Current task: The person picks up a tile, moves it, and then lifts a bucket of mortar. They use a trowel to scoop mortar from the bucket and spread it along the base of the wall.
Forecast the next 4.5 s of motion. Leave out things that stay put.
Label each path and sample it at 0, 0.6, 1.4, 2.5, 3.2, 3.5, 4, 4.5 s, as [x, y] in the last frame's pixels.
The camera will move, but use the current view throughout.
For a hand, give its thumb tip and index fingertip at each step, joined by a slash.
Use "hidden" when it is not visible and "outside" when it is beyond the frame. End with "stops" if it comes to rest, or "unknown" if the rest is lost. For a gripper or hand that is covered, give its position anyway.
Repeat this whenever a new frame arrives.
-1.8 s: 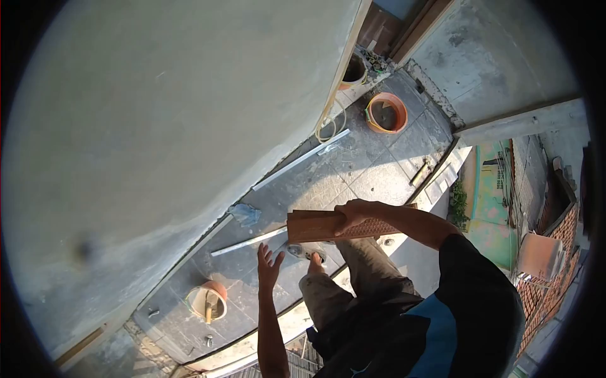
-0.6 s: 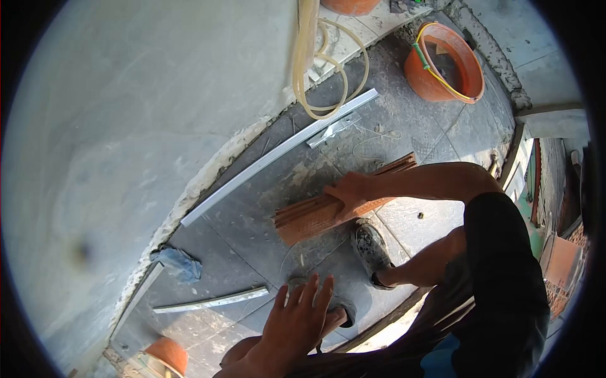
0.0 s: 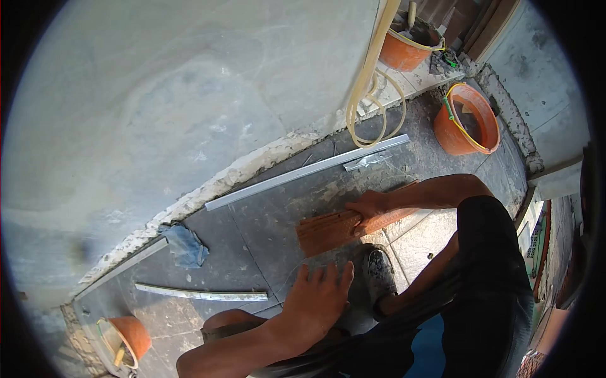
stack of brown tile strips: [358, 221] [357, 215] [361, 203] [352, 214] [349, 221] [354, 219] [364, 212] [380, 209]
left hand: [344, 304]/[348, 264] [337, 308]/[346, 272] [347, 297]/[349, 275] [341, 300]/[339, 286] [332, 324]/[347, 287] [339, 316]/[347, 275] [334, 275]/[330, 261] [345, 294]/[332, 261]
right hand: [358, 235]/[349, 210] [356, 232]/[348, 209] [357, 220]/[347, 202] [329, 229]/[323, 214] [320, 225]/[315, 210] [315, 232]/[309, 218] [324, 213]/[312, 201] [315, 207]/[304, 195]

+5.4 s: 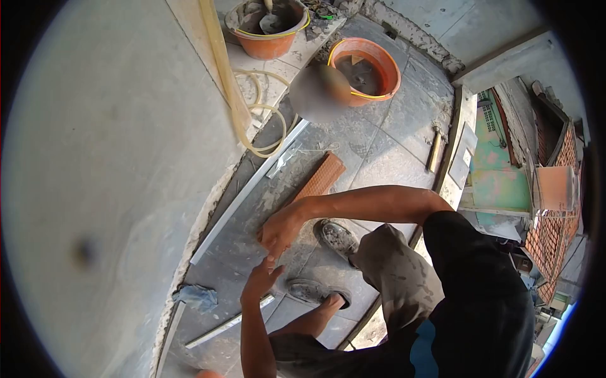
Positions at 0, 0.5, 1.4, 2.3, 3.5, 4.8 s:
mortar-caked orange bucket with yellow handle: [268, 26] [268, 26] [268, 26] [270, 31] [402, 150] [394, 148]
left hand: [283, 268]/[270, 258] [348, 370]/[338, 357] [353, 121]/[335, 129] [282, 51]/[274, 57] [422, 181]/[416, 186] [423, 159]/[417, 167]
right hand: [270, 259]/[283, 250] [475, 318]/[478, 322] [526, 188]/[522, 197] [513, 108]/[513, 115] [345, 83]/[346, 89] [380, 93]/[389, 101]

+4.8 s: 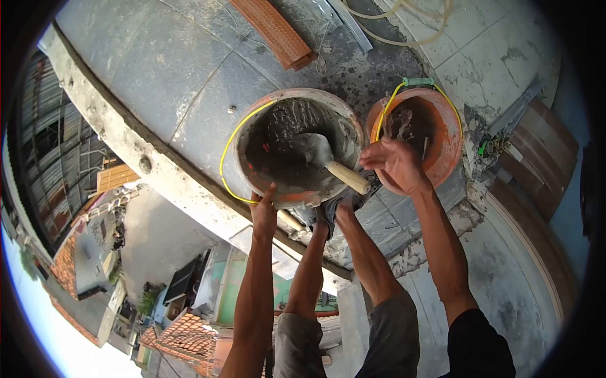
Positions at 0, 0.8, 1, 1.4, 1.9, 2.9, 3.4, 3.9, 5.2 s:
mortar-caked orange bucket with yellow handle: [299, 147] [302, 152] [292, 173] [177, 277] [20, 222] [34, 162] [41, 145] [50, 143] [55, 146]
trowel with wooden handle: [330, 164] [330, 164] [313, 187] [293, 218] [97, 99] [88, 91] [91, 86] [114, 114] [83, 126]
left hand: [272, 185]/[264, 175] [279, 194]/[274, 182] [273, 219]/[267, 205] [213, 295]/[206, 275] [83, 264]/[75, 234] [66, 163]/[65, 151] [64, 137]/[67, 130] [66, 129]/[67, 120] [63, 119]/[70, 119]
right hand: [389, 138]/[372, 148] [383, 147]/[368, 161] [314, 219]/[318, 200] [285, 265]/[287, 250] unknown

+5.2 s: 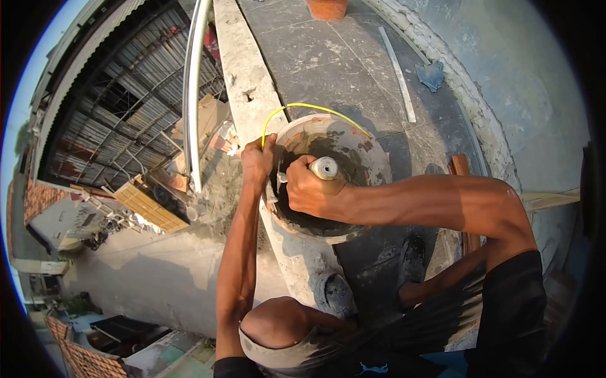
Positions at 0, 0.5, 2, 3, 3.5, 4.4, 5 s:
mortar-caked orange bucket with yellow handle: [326, 178] [325, 185] [312, 188] [343, 199] [340, 201] [334, 200] [326, 197]
trowel with wooden handle: [289, 177] [331, 157] [322, 191] [356, 241] [357, 208] [370, 182] [349, 171]
left hand: [274, 135]/[270, 144] [276, 144]/[259, 148] [255, 163]/[256, 166] [299, 169]/[294, 164] [316, 166]/[313, 162] [318, 166]/[316, 168] [274, 174]/[273, 173]
right hand: [310, 187]/[315, 178] [351, 169]/[349, 159] [345, 188]/[345, 179] [377, 246]/[373, 229] [374, 216]/[372, 200] [369, 199]/[382, 196] [357, 183]/[366, 176]

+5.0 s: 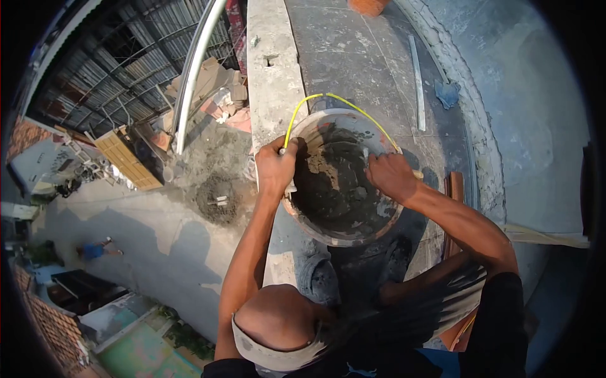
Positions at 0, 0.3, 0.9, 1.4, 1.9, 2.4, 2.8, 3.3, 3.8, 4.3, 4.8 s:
mortar-caked orange bucket with yellow handle: [342, 178] [342, 183] [344, 182] [347, 182] [346, 180] [353, 176] [356, 183] [316, 168] [347, 178] [338, 178] [336, 180]
trowel with wooden handle: [365, 158] [361, 169] [365, 164] [374, 174] [373, 172] [350, 144] [370, 191] [367, 197] [364, 203] [367, 228] [348, 212]
left hand: [294, 141]/[291, 141] [311, 139]/[309, 137] [314, 138]/[314, 138] [321, 139]/[316, 141] [327, 136]/[320, 137] [314, 142]/[308, 140] [318, 157]/[313, 148] [348, 178]/[339, 154] [326, 182]/[320, 164] [311, 189]/[305, 173] [287, 176]/[278, 162]
right hand: [371, 172]/[380, 167] [355, 189]/[365, 183] [373, 177]/[371, 169] [385, 185]/[384, 180] [382, 185]/[383, 178] [368, 162]/[369, 156] [383, 212]/[383, 206] [372, 171]/[372, 166] [375, 225]/[375, 224] [366, 238]/[381, 249] [353, 233]/[359, 223]

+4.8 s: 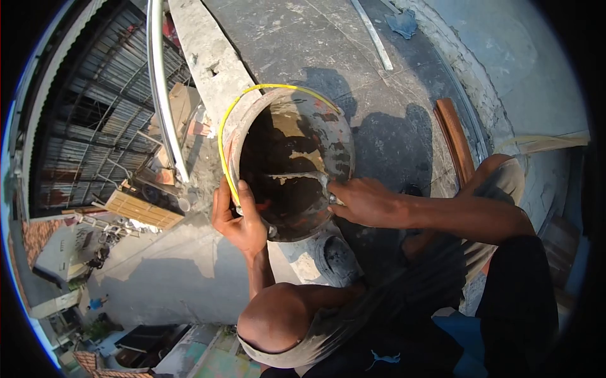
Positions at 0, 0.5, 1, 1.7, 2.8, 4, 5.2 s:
mortar-caked orange bucket with yellow handle: [291, 164] [281, 167] [269, 159] [274, 153] [284, 161] [292, 156] [279, 159]
trowel with wooden handle: [325, 187] [338, 191] [352, 187] [378, 184] [332, 209] [307, 143] [289, 127]
left hand: [240, 182]/[229, 172] [224, 180]/[219, 169] [208, 168]/[204, 158] [218, 152]/[208, 146] [231, 167]/[222, 159] [238, 164]/[233, 154] [216, 153]/[212, 145]
right hand: [336, 207]/[342, 194] [345, 217]/[359, 210] [364, 203]/[370, 195] [402, 208]/[413, 194] [347, 229]/[357, 220] [334, 180]/[326, 171] [311, 149]/[310, 142]

